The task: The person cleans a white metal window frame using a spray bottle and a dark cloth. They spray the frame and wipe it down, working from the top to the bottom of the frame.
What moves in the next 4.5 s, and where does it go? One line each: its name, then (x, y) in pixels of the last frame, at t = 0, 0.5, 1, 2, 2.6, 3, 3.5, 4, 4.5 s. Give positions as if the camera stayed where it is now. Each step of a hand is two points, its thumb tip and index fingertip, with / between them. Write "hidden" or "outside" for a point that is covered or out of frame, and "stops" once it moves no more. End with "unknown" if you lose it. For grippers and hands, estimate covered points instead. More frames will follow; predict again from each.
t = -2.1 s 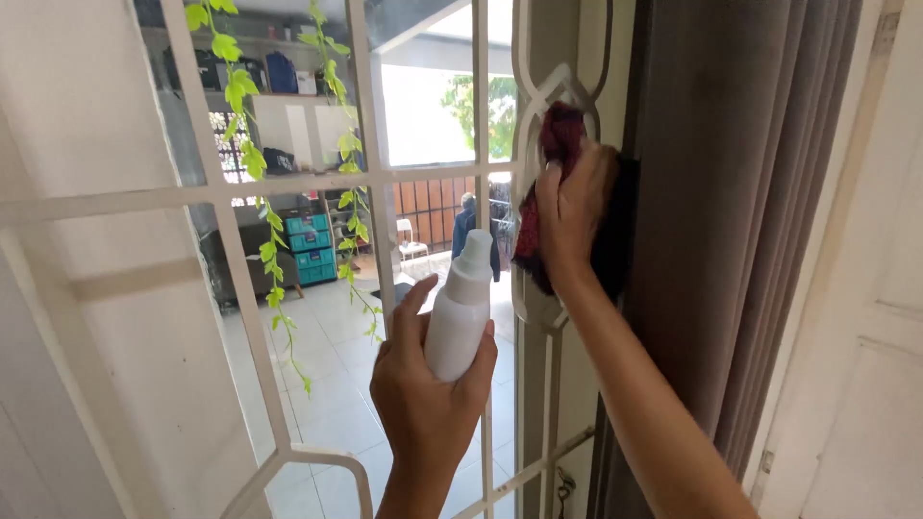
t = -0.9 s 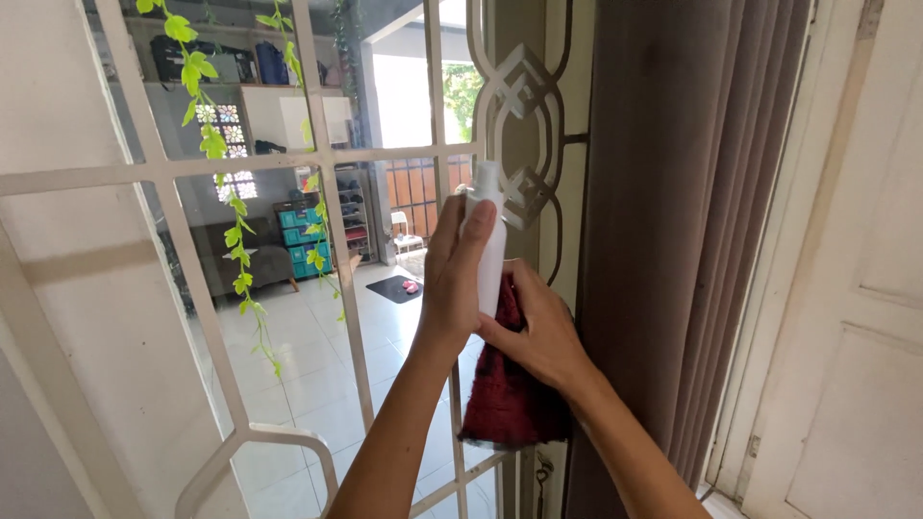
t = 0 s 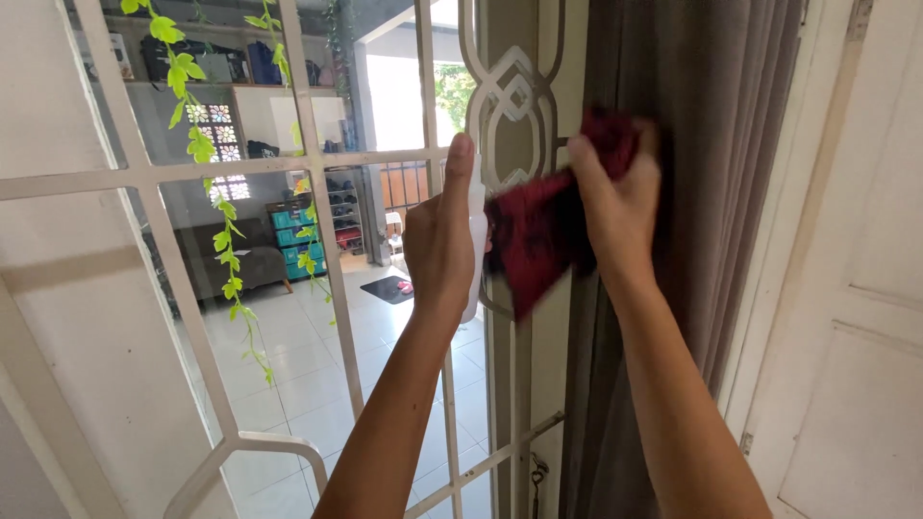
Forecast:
white spray bottle: (475, 245) (471, 232) (480, 227) (335, 311) (313, 323) (312, 314) (326, 296) (250, 310) (110, 314)
dark red and black cloth: (555, 216) (558, 205) (562, 219) (499, 208) (488, 201) (496, 173) (501, 158) (526, 180) (446, 63)
left hand: (463, 153)/(484, 236) (468, 140)/(494, 216) (495, 134)/(514, 213) (312, 242)/(362, 274) (284, 248)/(343, 281) (332, 246)/(343, 272) (371, 259)/(363, 266) (281, 258)/(280, 259) (151, 249)/(142, 251)
right hand: (571, 142)/(574, 144) (571, 122)/(582, 121) (576, 125)/(562, 128) (492, 170)/(494, 159) (492, 156)/(504, 143) (491, 77)/(507, 62) (498, 62)/(509, 56) (561, 93)/(599, 76) outside

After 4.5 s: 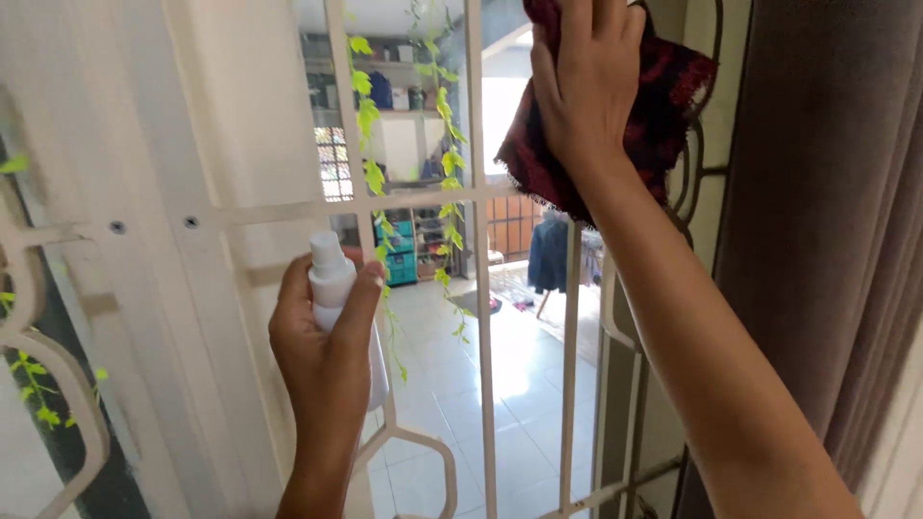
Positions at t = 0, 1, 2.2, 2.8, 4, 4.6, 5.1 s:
white spray bottle: (343, 314) (341, 296) (210, 280) (237, 246) (219, 257) (223, 235) (209, 226)
dark red and black cloth: (613, 108) hidden outside outside (538, 35) outside outside
left hand: (374, 266)/(365, 266) (391, 272)/(368, 245) (272, 223)/(262, 210) (306, 209)/(283, 207) (270, 202)/(258, 203) (294, 218)/(274, 215) (283, 214)/(262, 208)

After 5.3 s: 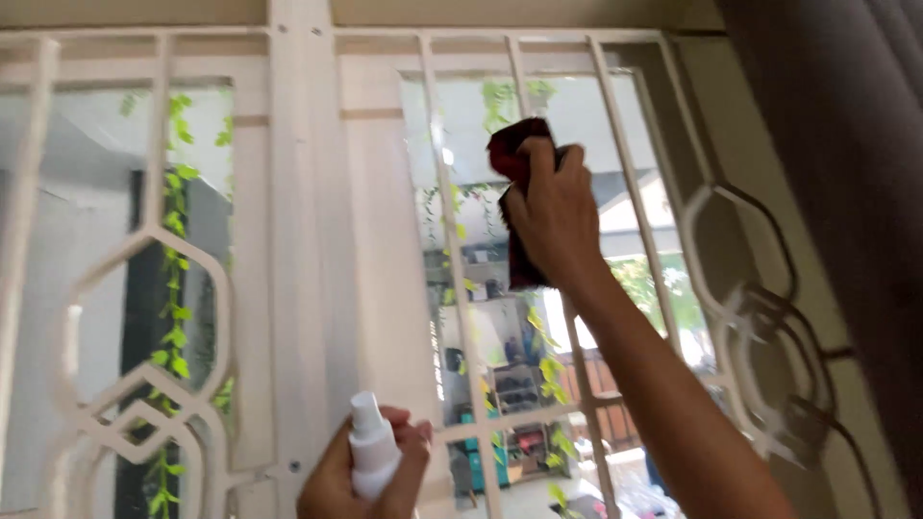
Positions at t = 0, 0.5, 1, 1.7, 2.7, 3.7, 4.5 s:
white spray bottle: (375, 458) (438, 315) (441, 264) (437, 266) (440, 261) (443, 279) (459, 281)
dark red and black cloth: (524, 195) (612, 280) (606, 184) (619, 210) (689, 95) hidden (533, 109)
left hand: (426, 429)/(411, 431) (478, 270)/(447, 271) (479, 263)/(454, 253) (470, 269)/(452, 250) (475, 261)/(461, 248) (461, 280)/(446, 243) (472, 280)/(454, 242)
right hand: (521, 190)/(527, 153) (601, 266)/(617, 224) (602, 182)/(616, 137) (613, 205)/(623, 167) (658, 100)/(657, 60) unknown

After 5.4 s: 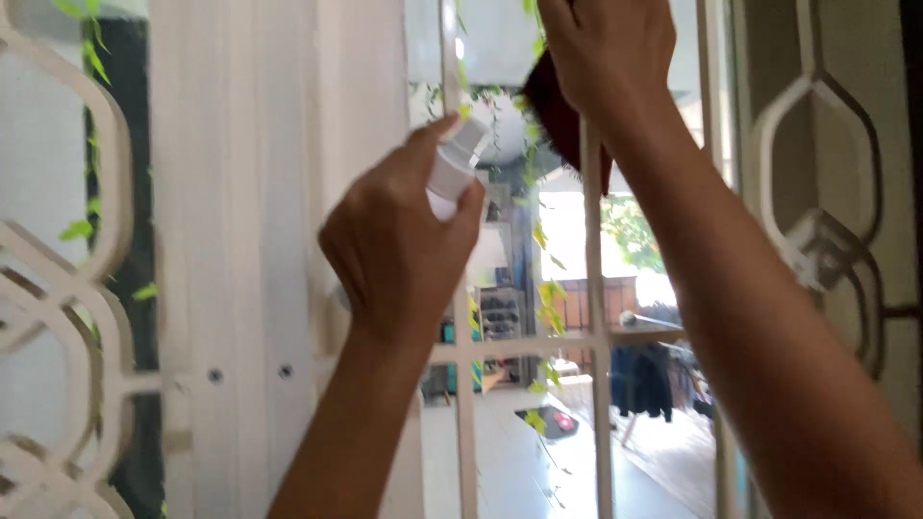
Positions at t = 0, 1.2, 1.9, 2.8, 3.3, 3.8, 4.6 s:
white spray bottle: (451, 180) (182, 317) (195, 216) (213, 267) (180, 467) outside outside
dark red and black cloth: (565, 112) (379, 123) (384, 62) (403, 255) (392, 229) (355, 345) (369, 391)
left hand: (467, 176)/(447, 117) (248, 289)/(229, 260) (268, 147)/(239, 154) (274, 204)/(224, 204) (277, 377)/(223, 379) (206, 455)/(169, 440) (248, 498)/(215, 473)
right hand: (564, 12)/(582, 29) (356, 52)/(375, 7) (322, 48)/(332, 15) (311, 229)/(326, 215) (347, 205)/(346, 165) (338, 425)/(344, 332) (337, 367)/(338, 313)

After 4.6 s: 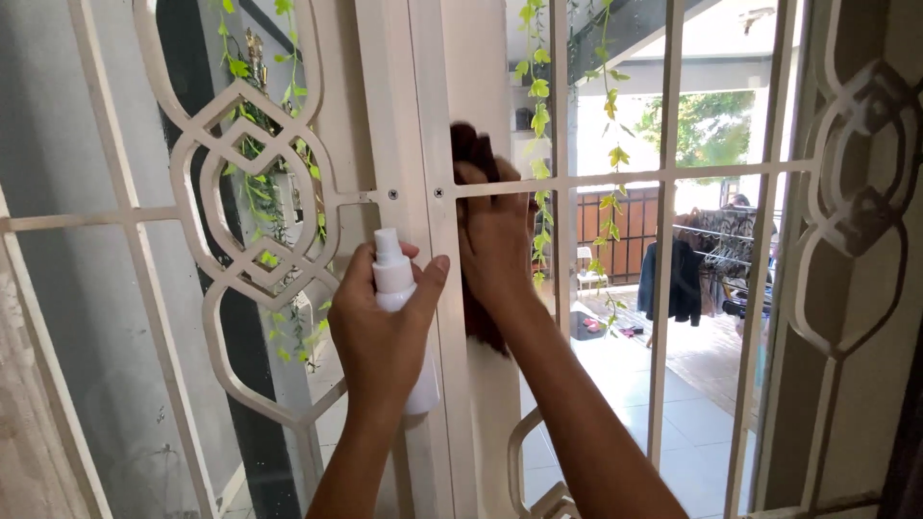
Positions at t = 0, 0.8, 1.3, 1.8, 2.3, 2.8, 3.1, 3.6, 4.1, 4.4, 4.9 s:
white spray bottle: (402, 314) (411, 399) (412, 425) (404, 453) (394, 490) (418, 498) (428, 515) outside (503, 512) (513, 513) outside
dark red and black cloth: (482, 231) (477, 269) (489, 410) (481, 388) (637, 439) (505, 458) (505, 483) (557, 515) (575, 452) (582, 475) (600, 515)
left hand: (441, 264)/(412, 259) (452, 342)/(419, 338) (450, 364)/(419, 357) (444, 401)/(416, 391) (433, 431)/(410, 430) (456, 443)/(435, 444) (466, 458)/(447, 460) (508, 460)/(486, 466) (535, 461)/(516, 460) (548, 469)/(526, 459) (570, 479)/(544, 464)
right hand: (458, 214)/(458, 173) (456, 252)/(456, 197) (471, 382)/(465, 347) (467, 369)/(461, 326) (625, 419)/(662, 404) (486, 472)/(495, 449) (495, 463)/(505, 443) (573, 498)/(583, 467) (574, 436)/(592, 417) (588, 471)/(610, 453) (606, 502)/(628, 495)

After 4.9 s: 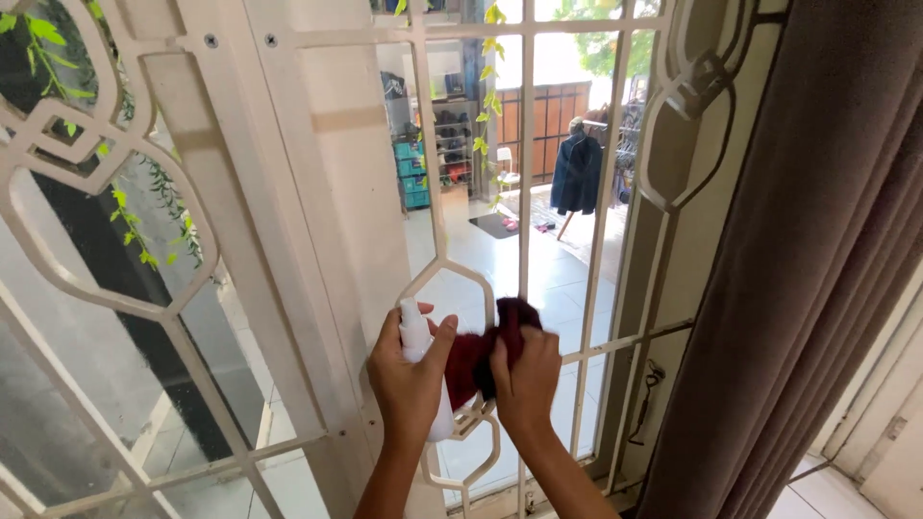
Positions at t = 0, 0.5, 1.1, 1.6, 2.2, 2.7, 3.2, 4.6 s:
white spray bottle: (423, 360) (469, 360) (471, 346) (478, 363) (511, 354) (541, 365) (564, 345) (620, 383)
dark red and black cloth: (490, 353) (518, 240) (524, 262) (528, 351) (588, 310) (587, 334) (657, 255) (686, 393)
left hand: (455, 321)/(434, 314) (500, 321)/(478, 315) (500, 307)/(477, 300) (507, 326)/(485, 318) (532, 316)/(498, 309) (560, 317)/(541, 330) (578, 330)/(544, 309) (618, 319)/(631, 356)
right hand: (495, 342)/(514, 335) (512, 214)/(552, 196) (512, 233)/(548, 218) (532, 330)/(558, 317) (584, 278)/(612, 268) (579, 295)/(605, 293) (676, 220)/(686, 215) (686, 343)/(683, 343)

